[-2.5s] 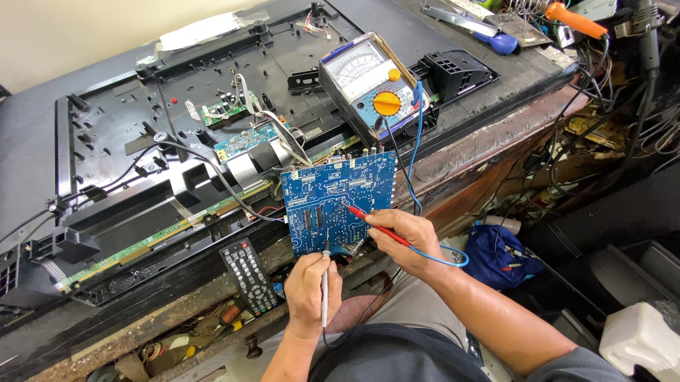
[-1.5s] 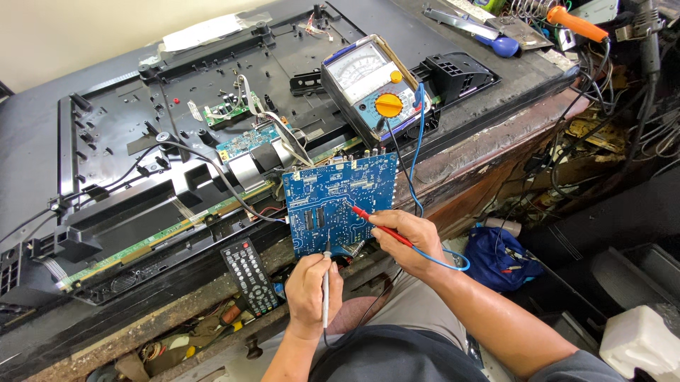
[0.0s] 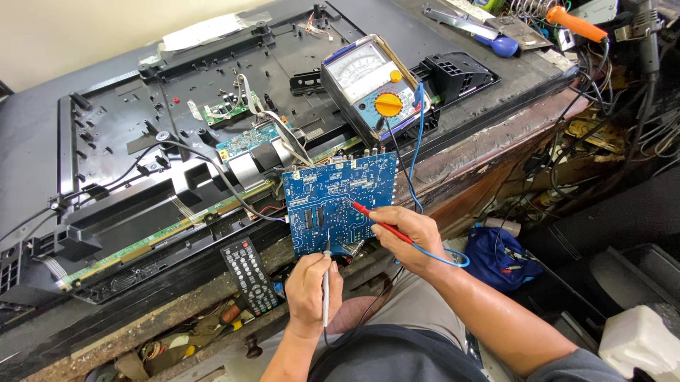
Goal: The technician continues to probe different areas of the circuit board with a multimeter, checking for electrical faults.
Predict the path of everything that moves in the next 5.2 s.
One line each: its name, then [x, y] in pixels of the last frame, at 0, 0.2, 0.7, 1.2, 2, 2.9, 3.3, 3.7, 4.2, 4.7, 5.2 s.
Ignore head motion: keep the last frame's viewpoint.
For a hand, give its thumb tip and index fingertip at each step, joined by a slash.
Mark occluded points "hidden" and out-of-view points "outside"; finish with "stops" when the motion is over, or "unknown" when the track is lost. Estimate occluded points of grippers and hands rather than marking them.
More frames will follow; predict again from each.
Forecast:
red multimeter probe: [384, 224] [384, 225] [383, 224] [371, 230] [366, 229] [365, 231] [361, 231] [361, 230] [377, 231] [383, 224] [382, 225]
right hand: [373, 229]/[370, 216] [374, 229]/[370, 217] [373, 229]/[370, 216] [360, 236]/[356, 222] [355, 236]/[351, 220] [354, 238]/[351, 222] [352, 237]/[346, 221] [351, 237]/[347, 220] [364, 233]/[363, 224] [372, 227]/[371, 216] [370, 228]/[368, 217]

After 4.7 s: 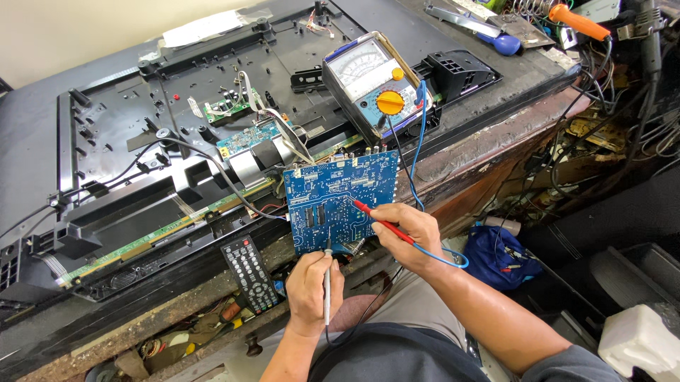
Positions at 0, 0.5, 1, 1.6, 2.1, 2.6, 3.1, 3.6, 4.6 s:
red multimeter probe: [385, 223] [384, 224] [431, 251] [396, 317] [395, 286] [397, 218] [388, 245] [396, 262] [366, 241]
grey multimeter probe: [327, 288] [327, 288] [336, 300] [404, 277] [405, 260] [410, 195] [408, 230] [419, 237] [411, 262]
left hand: [336, 263]/[330, 260] [336, 264]/[330, 260] [352, 271]/[345, 277] [401, 284]/[404, 264] [356, 272]/[354, 301] [344, 267]/[347, 283] [344, 271]/[341, 289] [376, 283]/[362, 293] [357, 266]/[360, 297]
right hand: [374, 226]/[372, 214] [371, 227]/[369, 216] [424, 256]/[420, 262] [375, 340]/[369, 329] [382, 300]/[375, 282] [388, 226]/[378, 219] [374, 251]/[371, 239] [388, 273]/[377, 264] [401, 267]/[397, 268]

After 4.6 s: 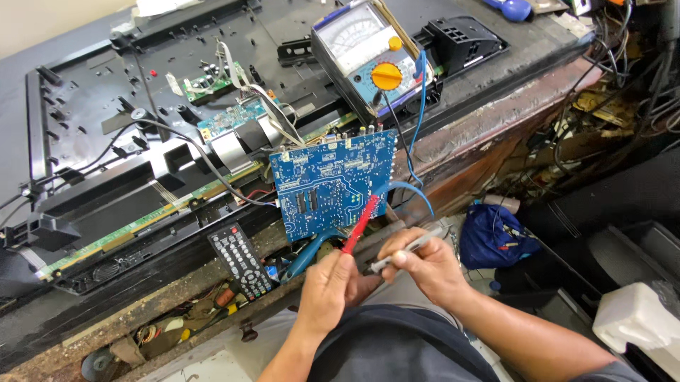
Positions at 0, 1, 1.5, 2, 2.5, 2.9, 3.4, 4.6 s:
red multimeter probe: [359, 228] [389, 263] [383, 244] [387, 211] [378, 208] [376, 209] stops
grey multimeter probe: [406, 250] [409, 289] [403, 272] [393, 242] [383, 245] [382, 245] [376, 247] [376, 244]
left hand: [349, 256]/[353, 286] [357, 274]/[336, 299] [333, 276]/[331, 293] [199, 283]/[208, 291] [205, 279]/[212, 292] [207, 277]/[213, 291] [210, 277]/[215, 289] [211, 275]/[218, 288]
right hand: [395, 256]/[392, 256] [387, 305]/[378, 292] [370, 277]/[370, 264] [366, 242]/[366, 229] [358, 246]/[357, 234] [357, 245]/[357, 234] stops

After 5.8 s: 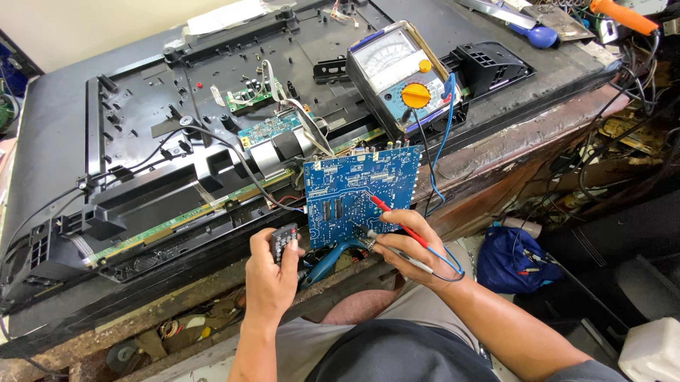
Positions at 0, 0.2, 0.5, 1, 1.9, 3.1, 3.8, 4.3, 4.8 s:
black remote control: [283, 242] [285, 237] [283, 215] [187, 271] [194, 276] stops
left hand: [292, 245]/[281, 235] [298, 235]/[282, 229] [292, 219]/[273, 222] [289, 209]/[271, 207] [296, 209]/[275, 206] [296, 215]/[276, 213] stops

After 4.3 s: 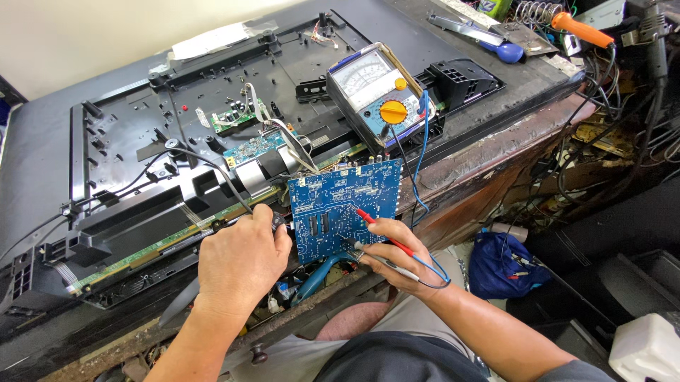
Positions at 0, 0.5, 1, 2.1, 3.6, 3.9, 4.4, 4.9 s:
black remote control: [182, 303] [178, 301] [177, 298] [178, 300] [175, 289] [178, 298] [326, 325] [345, 317]
left hand: [281, 233]/[262, 231] [282, 232]/[264, 230] [283, 230]/[263, 228] [280, 232]/[263, 229] [275, 220]/[261, 216] [279, 227]/[260, 222] [313, 283]/[320, 284] [373, 342]/[373, 314]

